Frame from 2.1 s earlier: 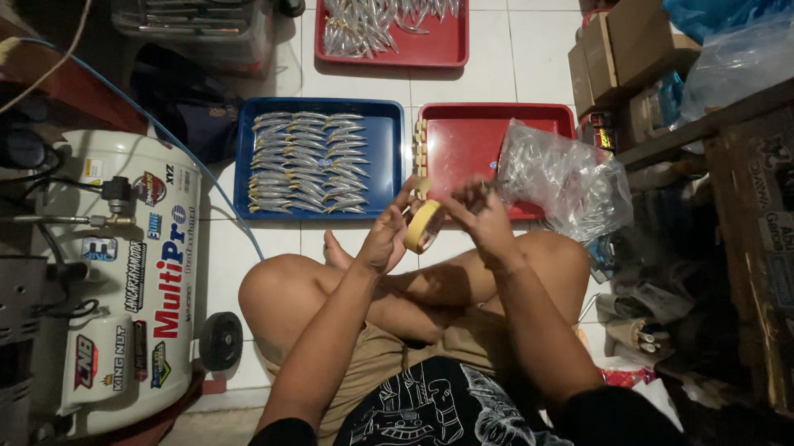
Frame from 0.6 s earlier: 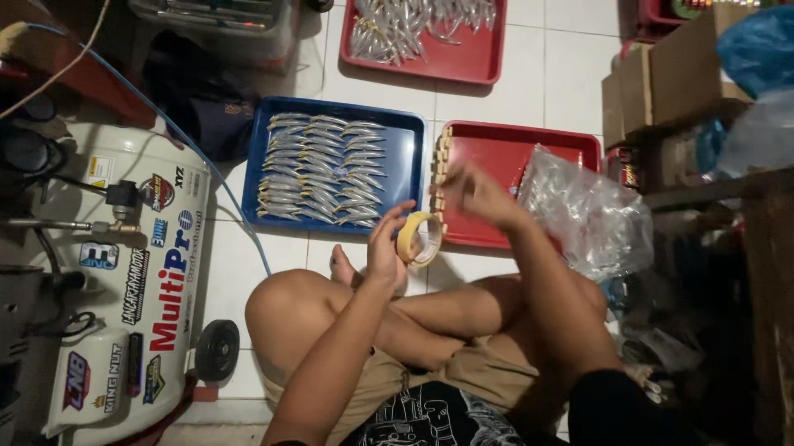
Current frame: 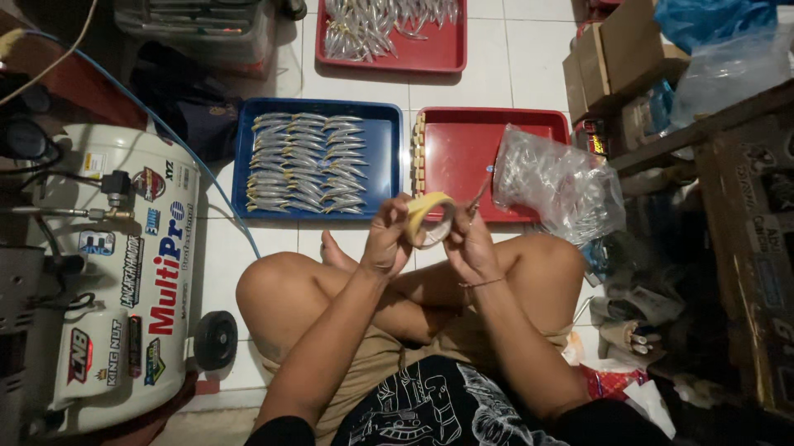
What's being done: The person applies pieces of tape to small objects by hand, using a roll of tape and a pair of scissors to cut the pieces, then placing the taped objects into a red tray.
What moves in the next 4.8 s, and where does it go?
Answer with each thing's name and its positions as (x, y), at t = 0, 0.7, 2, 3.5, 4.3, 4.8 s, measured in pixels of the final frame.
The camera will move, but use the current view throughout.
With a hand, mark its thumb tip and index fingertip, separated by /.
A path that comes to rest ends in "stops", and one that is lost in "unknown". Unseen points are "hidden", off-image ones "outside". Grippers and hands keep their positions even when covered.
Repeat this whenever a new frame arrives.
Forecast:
yellow masking tape roll: (429, 219) (427, 225) (350, 207) (413, 214) (425, 223) (425, 234)
small metal scissors: (473, 207) (440, 244) (410, 197) (454, 214) (441, 240) (460, 219)
left hand: (406, 214)/(404, 211) (418, 224)/(411, 229) (323, 188)/(323, 176) (397, 208)/(389, 197) (421, 229)/(408, 229) (400, 210)/(418, 189)
right hand: (457, 206)/(464, 216) (473, 225)/(435, 273) (399, 209)/(420, 190) (435, 203)/(435, 217) (470, 216)/(438, 272) (457, 213)/(432, 246)

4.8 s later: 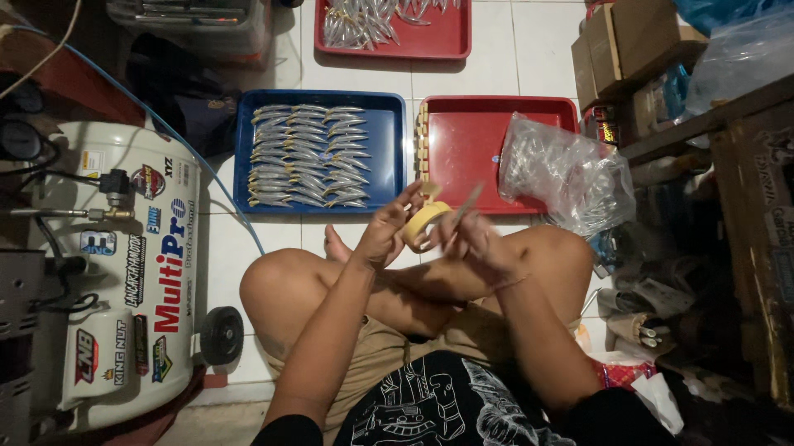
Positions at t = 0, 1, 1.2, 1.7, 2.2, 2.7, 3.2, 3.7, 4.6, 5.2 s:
yellow masking tape roll: (427, 227) (365, 198) (367, 198) (368, 202) (375, 201) (426, 223) (414, 204) (425, 213) (425, 221) (365, 200)
small metal scissors: (463, 211) (406, 174) (405, 174) (408, 169) (427, 158) (459, 206) (447, 216) (441, 231) (461, 170) (413, 161)
piece of yellow tape: (429, 188) (401, 189) stops
piece of yellow tape: hidden hidden hidden hidden hidden hidden hidden hidden (419, 174) (404, 177)
left hand: (401, 202)/(420, 179) (336, 173)/(333, 161) (336, 175)/(335, 163) (340, 177)/(339, 164) (344, 180)/(345, 166) (408, 214)/(415, 206) (399, 208)/(391, 200) (416, 216)/(407, 220) (392, 198)/(410, 170) (338, 178)/(335, 167)
right hand: (460, 205)/(434, 239) (407, 190)/(417, 166) (417, 181)/(417, 165) (405, 187)/(418, 162) (433, 166)/(434, 156) (438, 214)/(456, 194) (424, 225)/(443, 205) (472, 209)/(435, 265) (418, 183)/(450, 159) (414, 177)/(423, 158)

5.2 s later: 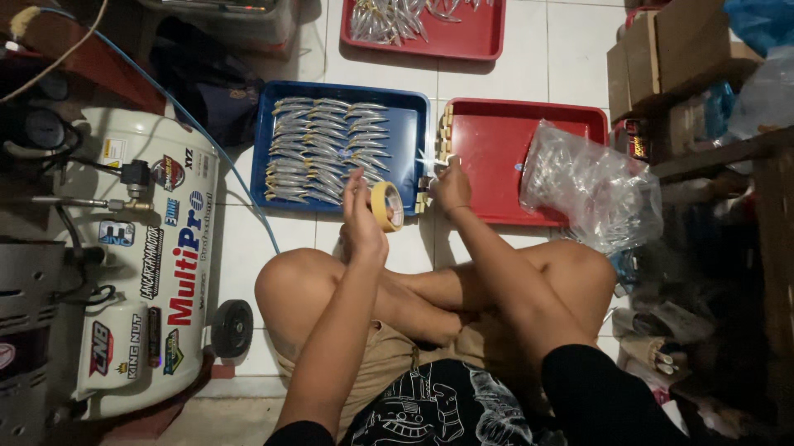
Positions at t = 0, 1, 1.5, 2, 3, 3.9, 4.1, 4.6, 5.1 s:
yellow masking tape roll: (386, 207) (447, 238) (439, 220) (452, 233) (432, 229) (393, 207) (421, 212) (453, 226) (450, 227)
small metal scissors: (435, 167) (484, 222) (466, 243) (468, 252) (487, 180) (445, 152) (467, 174) (507, 223) (455, 262)
piece of yellow tape: hidden hidden hidden hidden (444, 182) (427, 172) stops
left hand: (361, 184)/(358, 171) (429, 226)/(438, 218) (425, 221)/(418, 215) (445, 237)/(432, 237) (423, 199)/(430, 179) (372, 186)/(371, 175) (401, 197)/(408, 180) (429, 231)/(420, 227) (440, 233)/(435, 230)
right hand: (435, 184)/(445, 164) (455, 240)/(474, 213) (445, 264)/(465, 235) (501, 234)/(459, 286) (452, 183)/(477, 161) (437, 160)/(451, 152) (441, 172)/(457, 161) (483, 213)/(491, 210) (481, 306)/(459, 302)

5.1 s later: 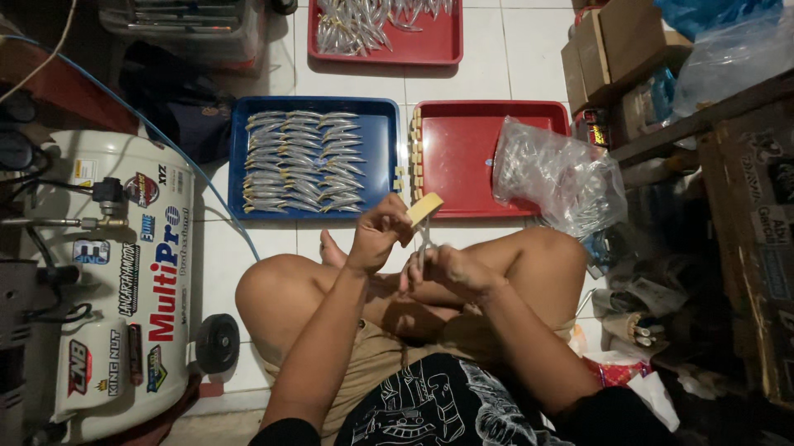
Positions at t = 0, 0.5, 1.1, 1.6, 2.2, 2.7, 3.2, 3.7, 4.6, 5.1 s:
yellow masking tape roll: (421, 217) (421, 224) (423, 228) (361, 207) (372, 207) (420, 232) (415, 214) (422, 221) (364, 212) (370, 208)
small metal scissors: (424, 245) (436, 239) (462, 180) (415, 141) (413, 136) (451, 209) (437, 251) (438, 237) (433, 142) (403, 135)
piece of yellow tape: hidden hidden (418, 183) (404, 158) (398, 159) (398, 159) (398, 159) (398, 159) hidden hidden
left hand: (412, 224)/(406, 220) (410, 227)/(405, 225) (396, 208)/(407, 180) (341, 185)/(335, 173) (352, 185)/(352, 175) (408, 224)/(414, 216) (392, 212)/(398, 217) (412, 224)/(405, 226) (345, 186)/(342, 175) (350, 180)/(350, 170)
right hand: (451, 284)/(433, 284) (453, 224)/(430, 275) (420, 192)/(448, 164) (406, 157)/(418, 139) (400, 148)/(420, 134) (433, 227)/(445, 195) (413, 271)/(419, 249) (460, 218)/(435, 274) (407, 152)/(426, 133) (406, 151)/(413, 129)

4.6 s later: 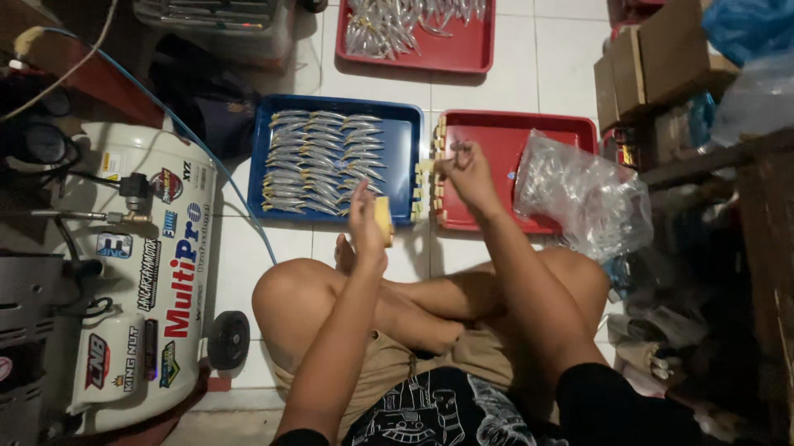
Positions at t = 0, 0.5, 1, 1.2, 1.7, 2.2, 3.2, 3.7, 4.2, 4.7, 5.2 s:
yellow masking tape roll: (383, 221) (390, 217) (407, 216) (429, 231) (433, 228) (440, 236) (412, 229) (391, 219) (400, 217) (439, 248) (439, 237)
small metal scissors: (459, 155) (426, 141) (449, 154) (461, 206) (471, 234) (457, 259) (466, 178) (428, 130) (443, 124) (466, 232) (500, 226)
piece of yellow tape: hidden hidden hidden hidden hidden hidden (426, 186) (420, 142) stops
left hand: (367, 194)/(364, 182) (372, 188)/(372, 177) (387, 200)/(388, 186) (414, 216)/(426, 198) (414, 225)/(411, 217) (434, 246)/(425, 243) (396, 198)/(407, 184) (365, 187)/(372, 178) (378, 194)/(383, 184) (429, 236)/(444, 226) (416, 226)/(413, 222)
right hand: (432, 163)/(452, 145) (428, 158)/(437, 137) (425, 157)/(447, 152) (443, 227)/(448, 195) (458, 236)/(470, 220) (487, 241)/(451, 294) (433, 186)/(455, 166) (427, 144)/(439, 124) (444, 141)/(452, 124) (460, 251)/(462, 216) (471, 219)/(473, 229)

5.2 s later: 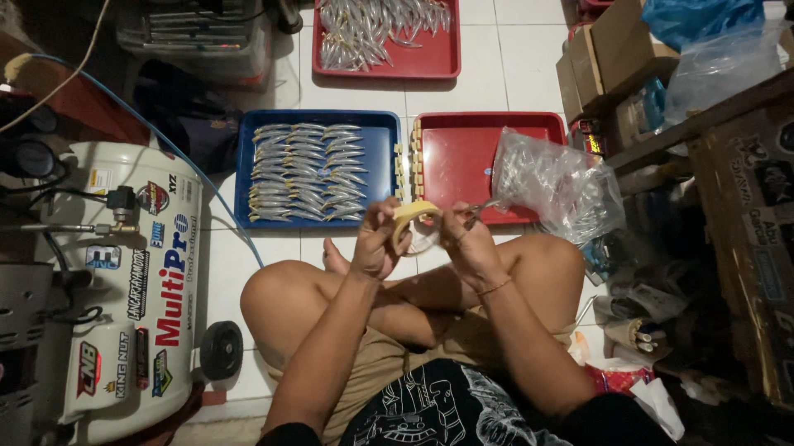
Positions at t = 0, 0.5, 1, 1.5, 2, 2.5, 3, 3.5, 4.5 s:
yellow masking tape roll: (417, 227) (420, 226) (418, 228) (418, 232) (364, 216) (370, 216) (397, 214) (423, 229) (418, 227)
small metal scissors: (474, 213) (421, 252) (431, 248) (451, 181) (417, 120) (393, 125) (423, 181) (476, 223) (435, 246)
piece of yellow tape: hidden hidden hidden (415, 189) (412, 135) (405, 136) (396, 138) stops
left hand: (394, 218)/(390, 213) (414, 232)/(403, 235) (405, 229)/(397, 234) (390, 206)/(408, 177) (347, 192)/(342, 180) (351, 190)/(351, 180) (377, 203)/(385, 187) (399, 227)/(393, 224) (413, 236)/(406, 239)
right hand: (446, 209)/(449, 218) (456, 232)/(416, 287) (443, 238)/(437, 279) (414, 192)/(441, 169) (410, 133)/(425, 116) (401, 137)/(407, 117) (399, 197)/(406, 170) (449, 218)/(455, 224) (459, 226)/(435, 279)

